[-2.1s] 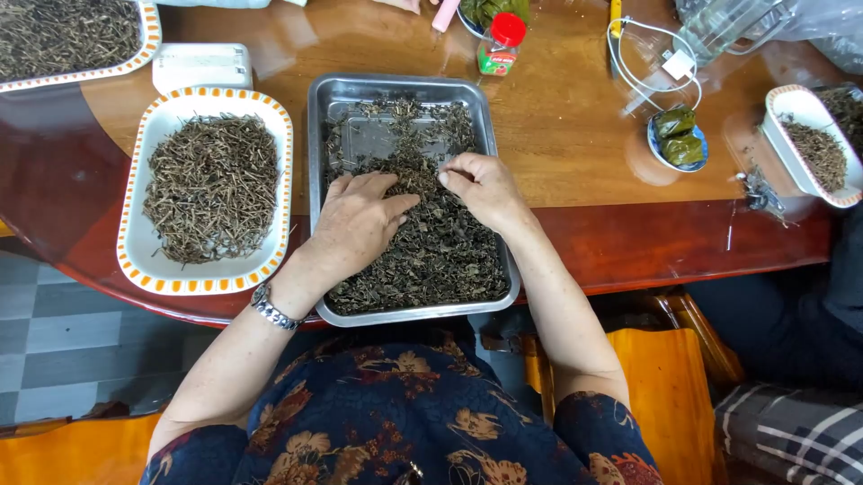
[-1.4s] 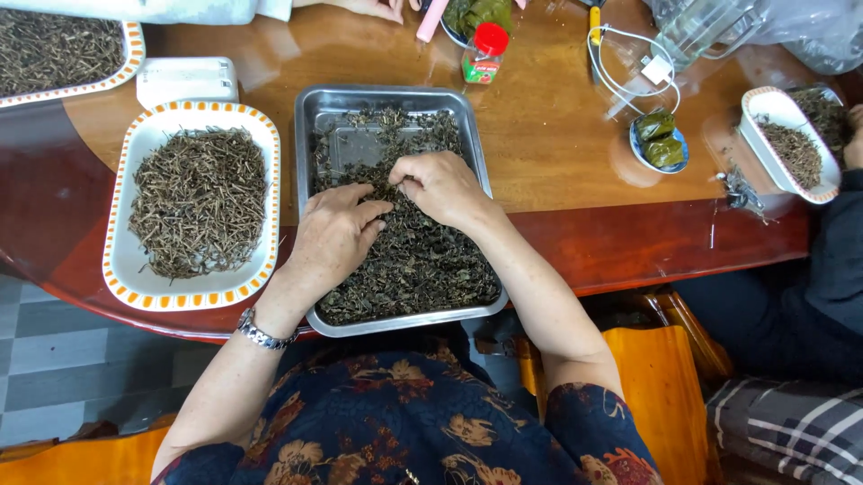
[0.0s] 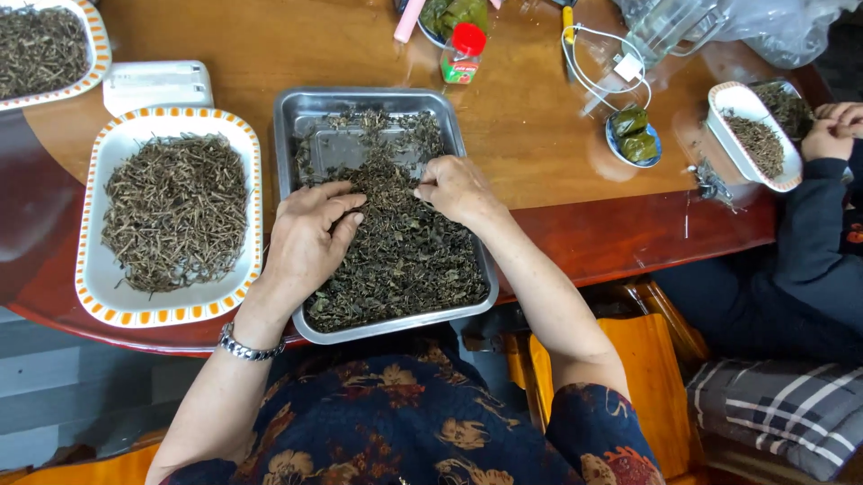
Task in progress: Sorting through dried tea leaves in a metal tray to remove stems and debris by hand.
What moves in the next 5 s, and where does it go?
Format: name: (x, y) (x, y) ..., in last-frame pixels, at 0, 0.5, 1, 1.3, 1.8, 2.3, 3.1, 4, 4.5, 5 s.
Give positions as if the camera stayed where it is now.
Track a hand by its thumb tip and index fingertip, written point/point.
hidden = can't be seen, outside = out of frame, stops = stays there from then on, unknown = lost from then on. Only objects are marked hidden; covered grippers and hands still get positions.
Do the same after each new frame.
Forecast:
left hand: (360, 216)/(367, 200) (361, 218)/(368, 205) (366, 211)/(373, 204) (401, 211)/(397, 198) (388, 201)/(385, 208) (387, 207)/(393, 203) (313, 200)/(326, 187) (319, 210)/(324, 193) (382, 224)/(379, 200) (386, 196)/(382, 192)
right hand: (416, 193)/(418, 190) (411, 193)/(420, 197) (413, 184)/(419, 193) (405, 184)/(407, 195) (398, 190)/(400, 206) (404, 190)/(395, 204) (376, 231)/(374, 217) (376, 207)/(371, 210) (390, 202)/(388, 215) (379, 199)/(382, 212)

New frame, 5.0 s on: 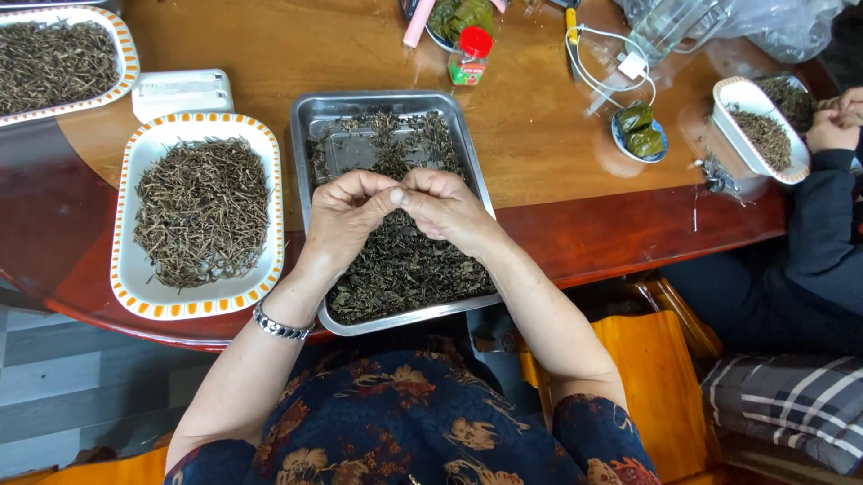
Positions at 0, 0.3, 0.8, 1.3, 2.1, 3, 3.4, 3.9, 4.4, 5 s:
left hand: (404, 189)/(399, 184) (394, 190)/(390, 190) (336, 177)/(339, 182) (333, 181)/(338, 183) (397, 203)/(400, 197) (419, 211)/(420, 213) (384, 174)/(387, 169) (312, 171)/(312, 170) (125, 146)/(118, 99) (366, 318)/(376, 319)
right hand: (397, 192)/(399, 204) (393, 188)/(397, 202) (437, 215)/(437, 215) (431, 219)/(433, 217) (460, 199)/(458, 187) (466, 190)/(467, 193) (454, 190)/(445, 190) (386, 144)/(369, 153) (146, 100)/(144, 58) (398, 280)/(395, 215)

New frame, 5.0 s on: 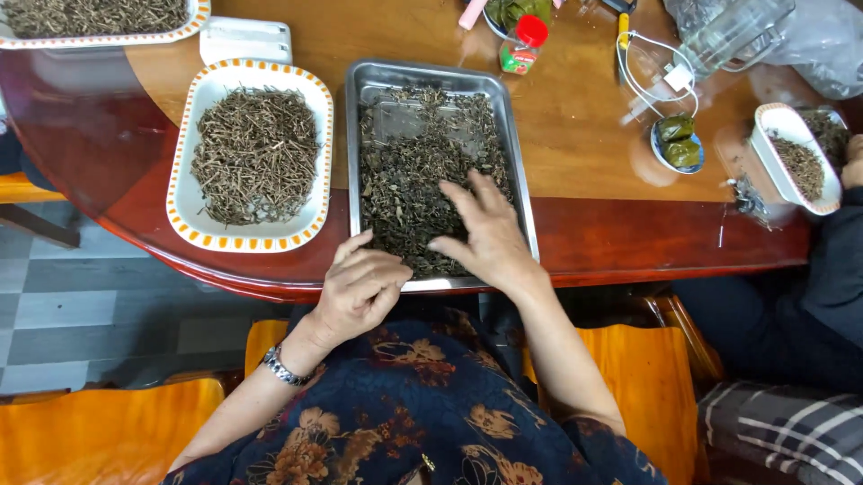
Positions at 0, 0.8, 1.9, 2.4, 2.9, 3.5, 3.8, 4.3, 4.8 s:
metal tray of dried tea leaves: (438, 175) (438, 175) (438, 175) (438, 175) (438, 175) (438, 175) (438, 182) (420, 170) (420, 174)
left hand: (401, 277)/(410, 279) (404, 285)/(413, 282) (408, 285)/(417, 281) (411, 286)/(416, 278) (412, 253)/(417, 252) (427, 165)/(431, 157) (432, 159)/(432, 153) (247, 122)/(218, 100) (232, 165)/(199, 140)
right hand: (432, 247)/(438, 184) (385, 125)/(378, 107) (458, 101)/(460, 103) (459, 126)/(453, 119) (474, 166)/(470, 163) (483, 165)/(486, 156) (508, 176)/(513, 167) (503, 186)/(493, 162) (500, 186)/(492, 161)

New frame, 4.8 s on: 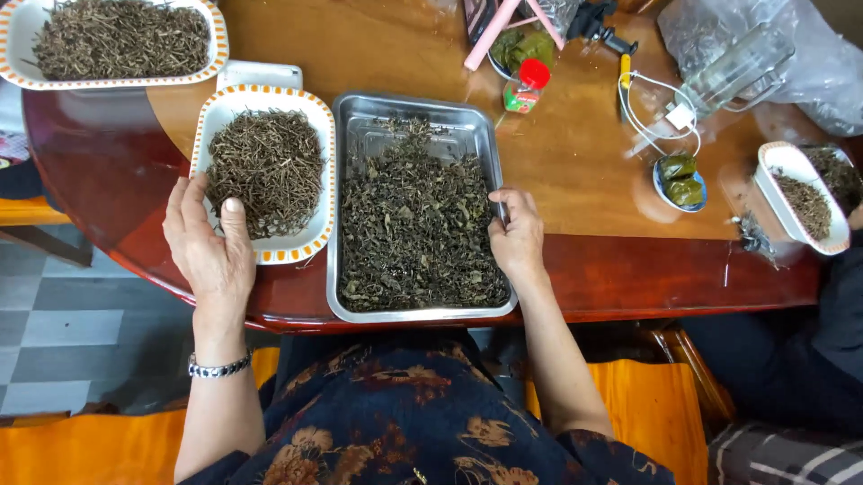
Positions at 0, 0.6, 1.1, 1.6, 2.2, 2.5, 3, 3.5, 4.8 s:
left hand: (233, 200)/(203, 175) (394, 185)/(393, 185) (412, 174)/(393, 177) (418, 140)/(420, 170) (401, 180)/(403, 181) (407, 197)/(414, 194) (405, 172)/(407, 178) (419, 182)/(417, 182) (417, 156)/(425, 146)
right hand: (499, 223)/(491, 199) (469, 193)/(461, 185) (443, 167)/(451, 189) (464, 153)/(440, 184) (416, 198)/(415, 197) (438, 193)/(432, 193) (434, 199)/(426, 195) (444, 184)/(439, 180) (431, 193)/(426, 187)

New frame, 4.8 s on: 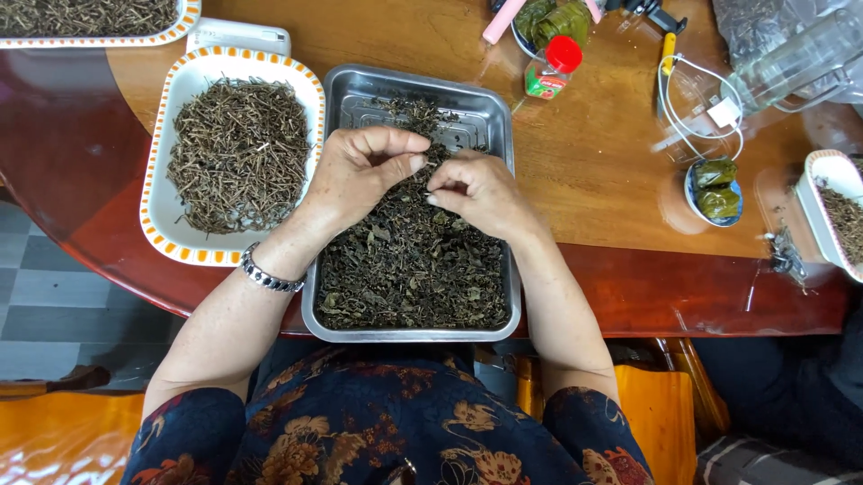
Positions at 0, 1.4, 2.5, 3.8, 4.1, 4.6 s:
left hand: (421, 158)/(430, 146) (407, 131)/(418, 122) (413, 125)/(423, 133) (423, 126)/(420, 118) (432, 149)/(432, 153) (411, 174)/(412, 168)
right hand: (435, 197)/(430, 189) (470, 138)/(464, 119) (458, 161)/(452, 152) (461, 145)/(459, 151) (471, 146)/(472, 150) (461, 153)/(467, 152)

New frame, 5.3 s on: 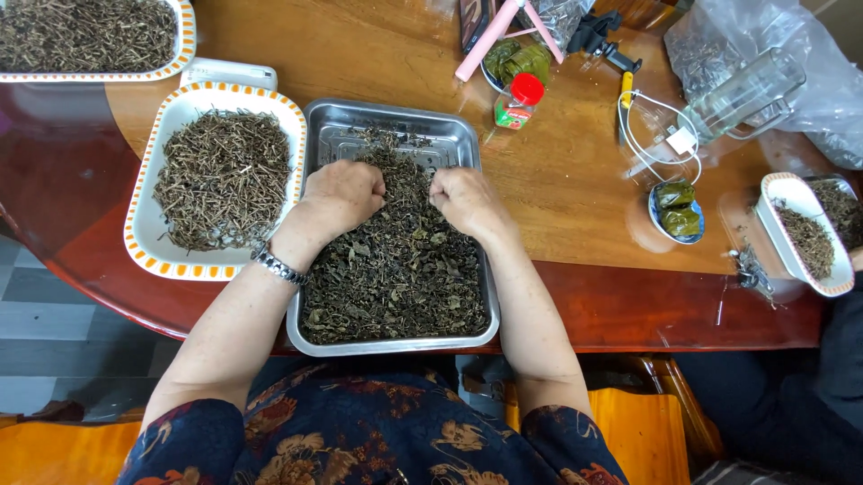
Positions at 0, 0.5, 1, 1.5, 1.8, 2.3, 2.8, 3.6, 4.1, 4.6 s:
left hand: (380, 198)/(379, 205) (371, 201)/(373, 212) (382, 191)/(384, 196) (373, 154)/(387, 152) (370, 148)/(378, 143) (385, 172)/(394, 165) (387, 175)/(395, 168) (415, 185)/(419, 180) (354, 132)/(356, 117) (366, 186)/(362, 175)
right hand: (439, 201)/(430, 200) (443, 186)/(436, 185) (428, 193)/(422, 193) (439, 179)/(442, 168) (401, 197)/(393, 195) (421, 169)/(412, 168) (419, 174)/(414, 174) (420, 185)/(418, 188) (432, 178)/(430, 172) (434, 181)/(431, 178)

